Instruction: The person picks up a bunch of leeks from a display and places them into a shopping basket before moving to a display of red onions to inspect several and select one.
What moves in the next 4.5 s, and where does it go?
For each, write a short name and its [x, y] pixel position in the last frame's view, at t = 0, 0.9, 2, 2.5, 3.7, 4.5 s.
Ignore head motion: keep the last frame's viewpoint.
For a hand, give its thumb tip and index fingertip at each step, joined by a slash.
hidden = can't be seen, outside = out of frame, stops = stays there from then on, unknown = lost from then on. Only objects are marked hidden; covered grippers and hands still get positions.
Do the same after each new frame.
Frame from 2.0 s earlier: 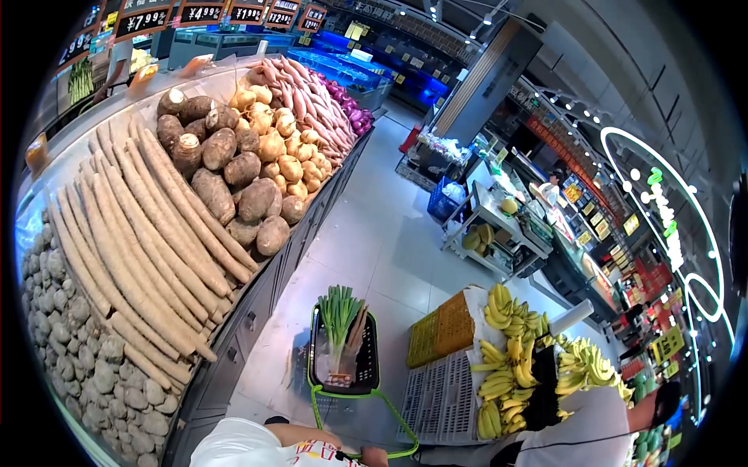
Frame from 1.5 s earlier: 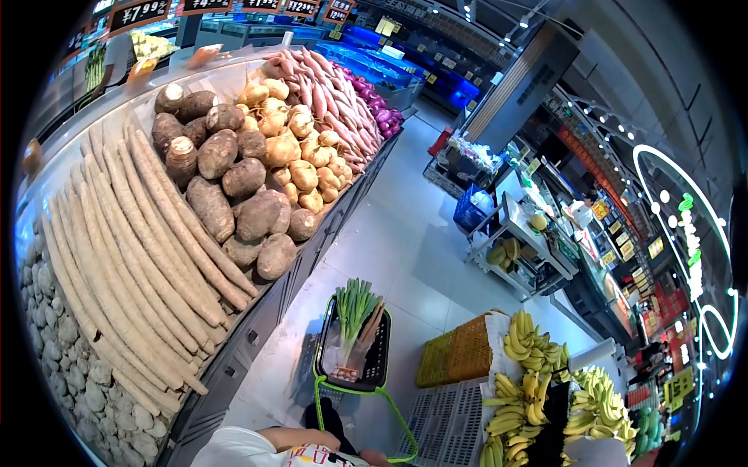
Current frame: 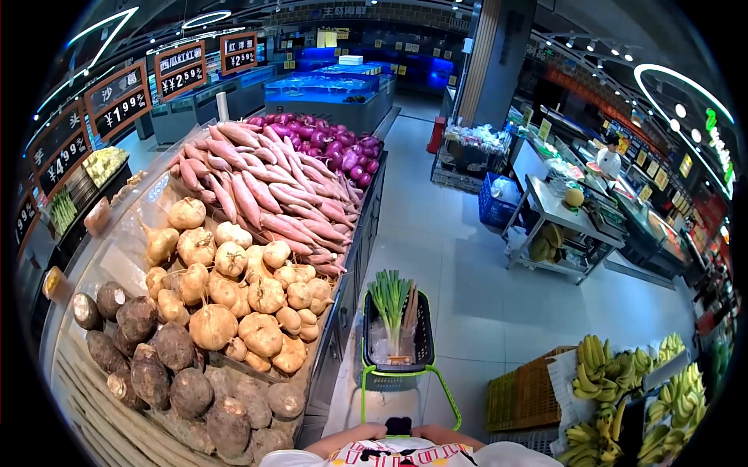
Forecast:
black wheeled shopping basket with green handle: [397, 333] [407, 274] [400, 232] [409, 216] [417, 189] [423, 186]
left hand: [379, 445]/[380, 441] [390, 373]/[383, 370] [379, 316]/[376, 317] [388, 287]/[386, 289] [430, 242]/[424, 246] [443, 239]/[435, 244]
right hand: [418, 446]/[420, 444] [409, 373]/[407, 372] [403, 305]/[400, 309] [411, 285]/[409, 289] [441, 245]/[441, 247] [456, 225]/[455, 226]

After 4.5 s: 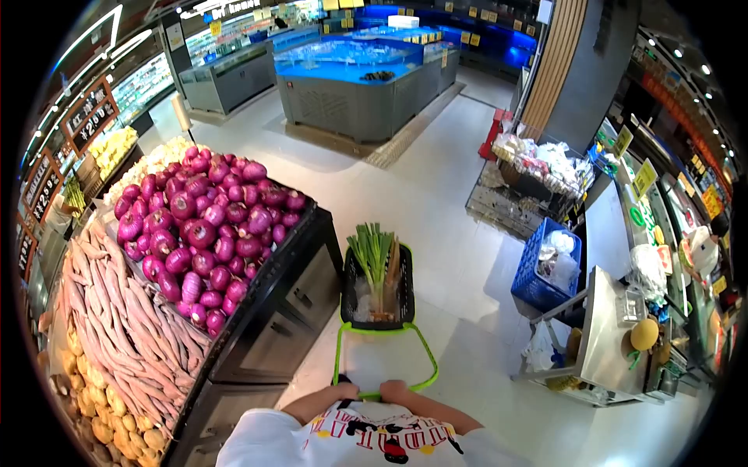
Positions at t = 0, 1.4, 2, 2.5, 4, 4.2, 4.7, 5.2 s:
black wheeled shopping basket with green handle: [378, 288] [396, 227] [400, 211] [365, 201] [282, 153] [270, 156] [250, 155] [247, 146]
left hand: [361, 402]/[352, 397] [466, 320]/[460, 324] [479, 266]/[472, 271] [448, 236]/[441, 242] [299, 151]/[293, 150] [261, 159]/[250, 158] [234, 178]/[223, 184] [236, 179]/[225, 184]
right hand: [384, 397]/[386, 394] [480, 293]/[480, 291] [484, 249]/[482, 248] [457, 224]/[456, 223] [336, 162]/[336, 160] [323, 164]/[323, 161] [285, 156]/[287, 155] [264, 155]/[267, 154]

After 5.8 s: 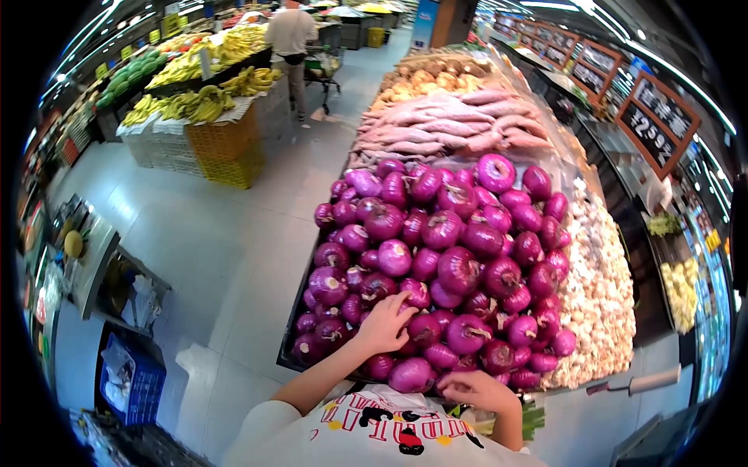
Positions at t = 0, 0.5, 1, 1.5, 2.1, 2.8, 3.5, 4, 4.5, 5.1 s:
large dark red onion: [383, 222] [383, 222] [378, 222] [381, 220] [421, 293] [406, 311] [434, 322] [444, 345] [408, 343] [384, 344]
left hand: [405, 329]/[415, 309] [404, 332]/[410, 313] [402, 333]/[410, 314] [391, 323]/[393, 305] [424, 332]/[410, 312] [389, 364]/[367, 270] [412, 373]/[400, 304] [419, 381]/[399, 344] [415, 381]/[399, 362] [333, 340]/[369, 311]
right hand: [448, 394]/[443, 388] [368, 242]/[373, 209] [370, 241]/[372, 208] [367, 237]/[377, 206] [394, 331]/[429, 263] [382, 362]/[429, 275] [406, 371]/[478, 281] [449, 407]/[467, 300] [440, 355]/[413, 304] [372, 372]/[391, 326]

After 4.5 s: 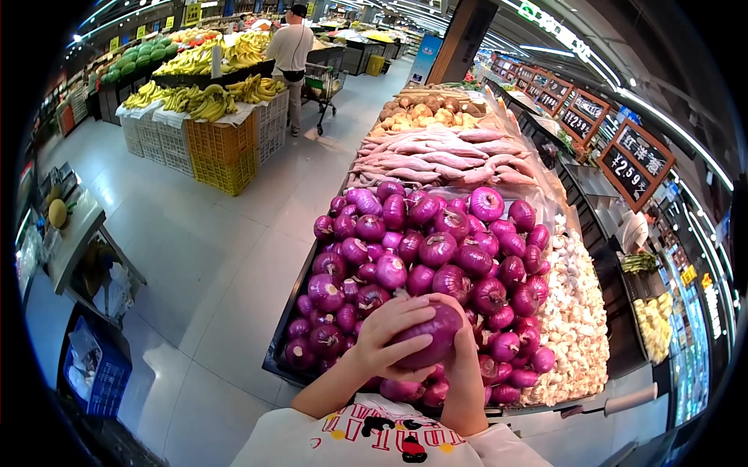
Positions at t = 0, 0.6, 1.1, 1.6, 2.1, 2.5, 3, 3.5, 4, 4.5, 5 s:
large dark red onion: [425, 333] [406, 334] [446, 324] [452, 331] [453, 333] [452, 337] [450, 329] [457, 331] [436, 314] [434, 305] [440, 310]
left hand: [435, 365]/[431, 339] [363, 324]/[397, 299] [435, 345]/[459, 317] [443, 373]/[469, 336] [428, 395]/[468, 355] [436, 381]/[470, 348] [446, 389]/[454, 310] [453, 374]/[453, 303] [429, 351]/[417, 277] [394, 317]/[428, 294] [401, 298]/[438, 295]
right hand: [468, 330]/[432, 297] [402, 352]/[422, 308] [486, 325]/[470, 293] [494, 322]/[475, 293] [499, 329]/[478, 297] [498, 331]/[480, 299] [496, 325]/[477, 294] [497, 332]/[483, 297] [439, 355]/[478, 280] [442, 349]/[469, 281] [424, 335]/[475, 289]

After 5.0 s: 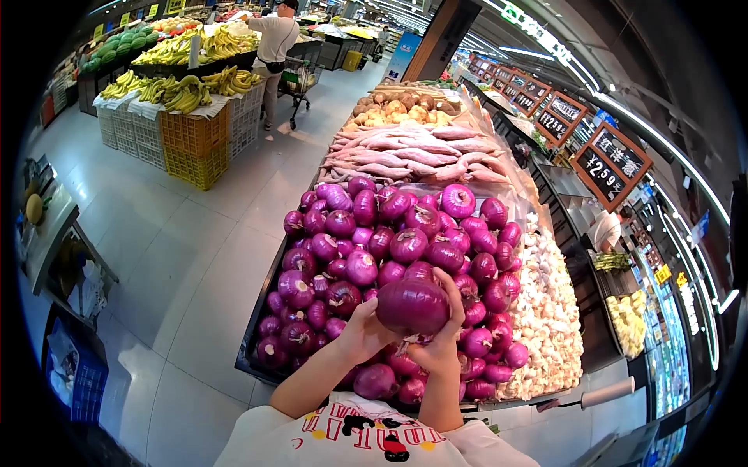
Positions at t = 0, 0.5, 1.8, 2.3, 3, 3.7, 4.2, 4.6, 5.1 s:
large dark red onion: [413, 307] [374, 258] [356, 231] stops
glossy red onion: [473, 229] [473, 229] [473, 229] [487, 232] [402, 321] [438, 296] [421, 299] [453, 326] [439, 314]
left hand: [373, 295]/[410, 291] [342, 274]/[329, 260] [349, 304]/[341, 286] [361, 305]/[356, 279] [404, 352]/[401, 301] [433, 336]/[433, 261] [414, 329]/[425, 284] [427, 366]/[430, 322] [428, 357]/[417, 279]
right hand: [396, 332]/[448, 286] [360, 278]/[394, 237] [484, 229]/[492, 228] [476, 243]/[499, 226] [399, 352]/[416, 293] [454, 319]/[447, 272] [419, 340]/[444, 276] [483, 346]/[442, 289] [476, 325]/[438, 287]

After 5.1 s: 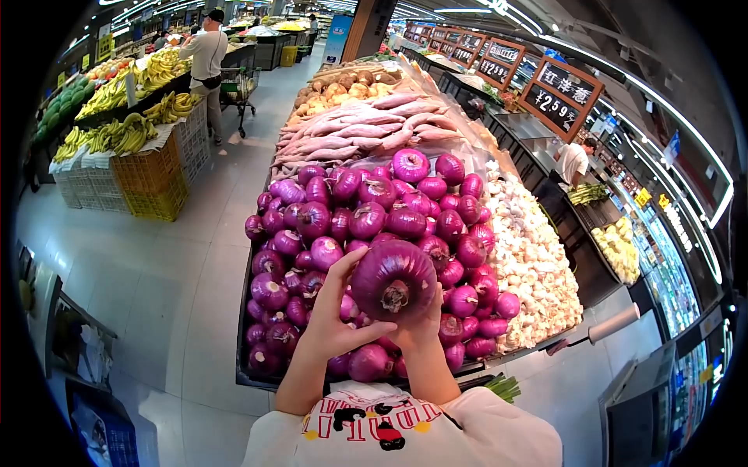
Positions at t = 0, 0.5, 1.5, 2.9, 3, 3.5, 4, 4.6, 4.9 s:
glossy red onion: [394, 281] [374, 283] [370, 268] [361, 263] [361, 262] [361, 255] [372, 257] [354, 262] [377, 270]
left hand: [394, 328]/[362, 250] [388, 329]/[344, 252] [380, 302]/[371, 248] [372, 303]/[342, 232] [356, 295]/[348, 238] [317, 262]/[362, 246] [334, 260]/[335, 241] [350, 274]/[335, 238] [337, 262]/[382, 259]
right hand: [441, 284]/[393, 254] [427, 279]/[382, 255] [385, 284]/[387, 246] [376, 304]/[398, 247] [372, 299]/[394, 249] [361, 290]/[390, 240] [370, 287]/[405, 240] [357, 290]/[391, 250] [355, 302]/[397, 246]

